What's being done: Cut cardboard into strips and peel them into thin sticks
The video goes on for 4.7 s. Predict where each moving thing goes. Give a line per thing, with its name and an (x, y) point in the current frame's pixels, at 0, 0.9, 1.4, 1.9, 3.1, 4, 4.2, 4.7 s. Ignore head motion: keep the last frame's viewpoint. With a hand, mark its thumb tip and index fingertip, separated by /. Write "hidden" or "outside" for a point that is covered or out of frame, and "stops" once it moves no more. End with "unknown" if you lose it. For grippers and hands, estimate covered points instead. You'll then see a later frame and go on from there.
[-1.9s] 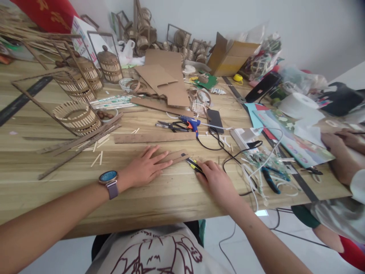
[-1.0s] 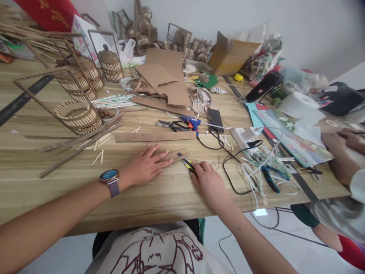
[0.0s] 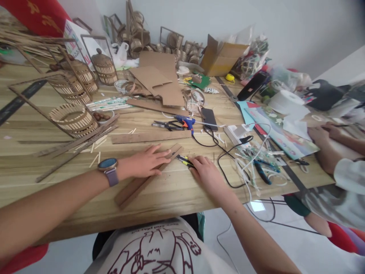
black and yellow utility knife: (186, 162) (185, 162) (184, 166) (181, 169) (179, 170) (177, 177) (177, 174) (175, 175)
right hand: (191, 167)/(188, 159) (189, 168)/(186, 159) (188, 172)/(185, 163) (187, 176)/(183, 166) (184, 177)/(180, 167) (182, 184)/(179, 174) (181, 180)/(177, 171) (179, 182)/(175, 172)

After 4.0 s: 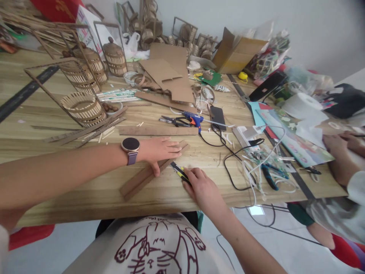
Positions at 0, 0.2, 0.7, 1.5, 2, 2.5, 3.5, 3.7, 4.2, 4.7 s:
black and yellow utility knife: (181, 174) (181, 171) (178, 171) (174, 178) (170, 180) (164, 185) (159, 190) (156, 189) (151, 198) (140, 202)
left hand: (158, 177)/(182, 158) (153, 181)/(179, 160) (153, 182)/(178, 160) (152, 180)/(177, 160) (145, 185)/(175, 160) (147, 184)/(175, 160) (163, 174)/(176, 160) stops
right hand: (185, 181)/(182, 171) (185, 177)/(181, 168) (182, 178)/(179, 168) (179, 186)/(176, 174) (177, 187)/(173, 176) (174, 192)/(169, 179) (169, 194)/(164, 184) (168, 195)/(162, 185) (163, 201)/(156, 191) (155, 207)/(148, 196)

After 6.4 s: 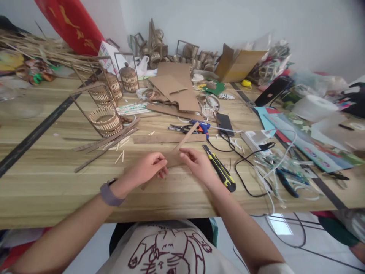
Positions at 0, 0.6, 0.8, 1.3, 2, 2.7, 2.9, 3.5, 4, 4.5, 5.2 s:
black and yellow utility knife: (220, 168) (220, 168) (220, 168) (220, 168) (220, 168) (214, 162) (213, 155) (178, 154) (178, 156) (179, 156) (181, 152)
narrow cardboard strip: (178, 148) (176, 155) (173, 159) (177, 147) (157, 139) (177, 148) (175, 143) (165, 130) (165, 132) stops
left hand: (169, 161)/(166, 166) (174, 158)/(173, 166) (174, 158)/(175, 165) (158, 149)/(164, 156) (173, 162)/(175, 165) (175, 166)/(177, 158) (173, 164)/(176, 155) (170, 160)/(169, 154) (169, 160)/(167, 150) (170, 160)/(172, 155) (169, 160)/(172, 157)
right hand: (180, 155)/(179, 153) (177, 152)/(176, 152) (176, 153)/(176, 154) (199, 139)/(199, 140) (174, 168)/(174, 171) (215, 170)/(217, 162) (210, 165)/(212, 162) (176, 163)/(177, 152) (177, 165)/(177, 156) (178, 165)/(178, 156) (180, 161)/(180, 152)

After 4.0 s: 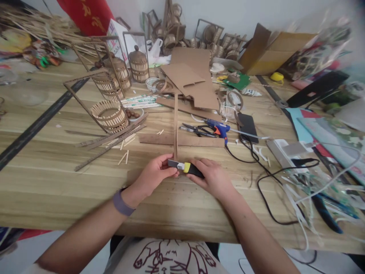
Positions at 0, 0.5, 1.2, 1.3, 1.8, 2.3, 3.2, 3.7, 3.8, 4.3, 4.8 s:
black and yellow utility knife: (192, 169) (192, 169) (196, 165) (191, 169) (194, 168) (197, 164) (193, 167) (192, 168) (190, 169) (194, 168) (197, 166)
narrow cardboard strip: (176, 133) (176, 135) (176, 136) (174, 136) (179, 135) (177, 136) (180, 136) (180, 134) (180, 134) (182, 139) (184, 138)
left hand: (178, 168)/(176, 155) (180, 171)/(182, 162) (179, 170)/(182, 165) (179, 169)/(180, 167) (178, 169)/(179, 164) (177, 168)/(179, 163) (181, 167)/(178, 167) (181, 168)/(178, 166) (181, 168)/(177, 167) (181, 169)/(179, 167) (181, 169)/(179, 165)
right hand: (187, 174)/(187, 162) (188, 174)/(188, 162) (191, 170)/(191, 158) (188, 173)/(188, 161) (188, 173)/(188, 161) (193, 168)/(193, 156) (186, 171)/(188, 159) (187, 171)/(187, 159) (184, 173)/(185, 161) (188, 171)/(189, 158) (191, 168)/(192, 155)

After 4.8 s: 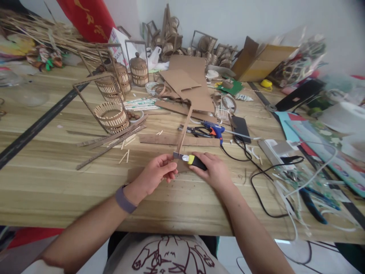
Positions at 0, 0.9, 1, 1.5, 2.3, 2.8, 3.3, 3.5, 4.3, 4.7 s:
black and yellow utility knife: (195, 161) (190, 164) (192, 162) (190, 163) (191, 164) (190, 163) (192, 160) (197, 158) (214, 149) (217, 149)
narrow cardboard strip: (182, 137) (180, 137) (181, 138) (181, 140) (178, 142) (180, 141) (181, 147) (183, 151) (185, 153) (179, 146)
left hand: (181, 165)/(178, 162) (181, 163)/(177, 167) (181, 163)/(177, 168) (183, 165)/(179, 169) (178, 160)/(178, 168) (177, 160)/(176, 169) (179, 163)/(177, 173) (179, 164)/(177, 175) (183, 169)/(177, 179) (183, 168)/(177, 171)
right hand: (189, 166)/(190, 154) (185, 168)/(186, 157) (186, 167)/(188, 156) (185, 168)/(186, 157) (184, 169)/(186, 157) (184, 167)/(186, 156) (187, 164)/(189, 154) (192, 161)/(194, 152) (208, 151)/(210, 146) (211, 151)/(216, 148)

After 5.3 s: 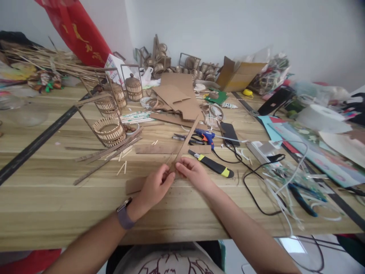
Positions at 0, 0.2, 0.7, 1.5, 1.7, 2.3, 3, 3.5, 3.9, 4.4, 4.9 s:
narrow cardboard strip: (182, 149) (180, 149) (183, 152) (185, 151) (178, 147) (162, 149) (163, 146) (163, 137) (161, 145) (157, 138) (160, 134)
left hand: (175, 174)/(170, 177) (173, 169)/(172, 174) (178, 169)/(177, 181) (177, 171)/(180, 180) (173, 168)/(177, 175) (173, 165)/(173, 170) (174, 167)/(171, 171) (174, 166)/(169, 174) stops
right hand: (174, 164)/(177, 170) (174, 158)/(178, 167) (180, 161)/(179, 166) (181, 160)/(183, 170) (179, 162)/(180, 170) (174, 175)/(171, 175) (173, 176)/(170, 178) stops

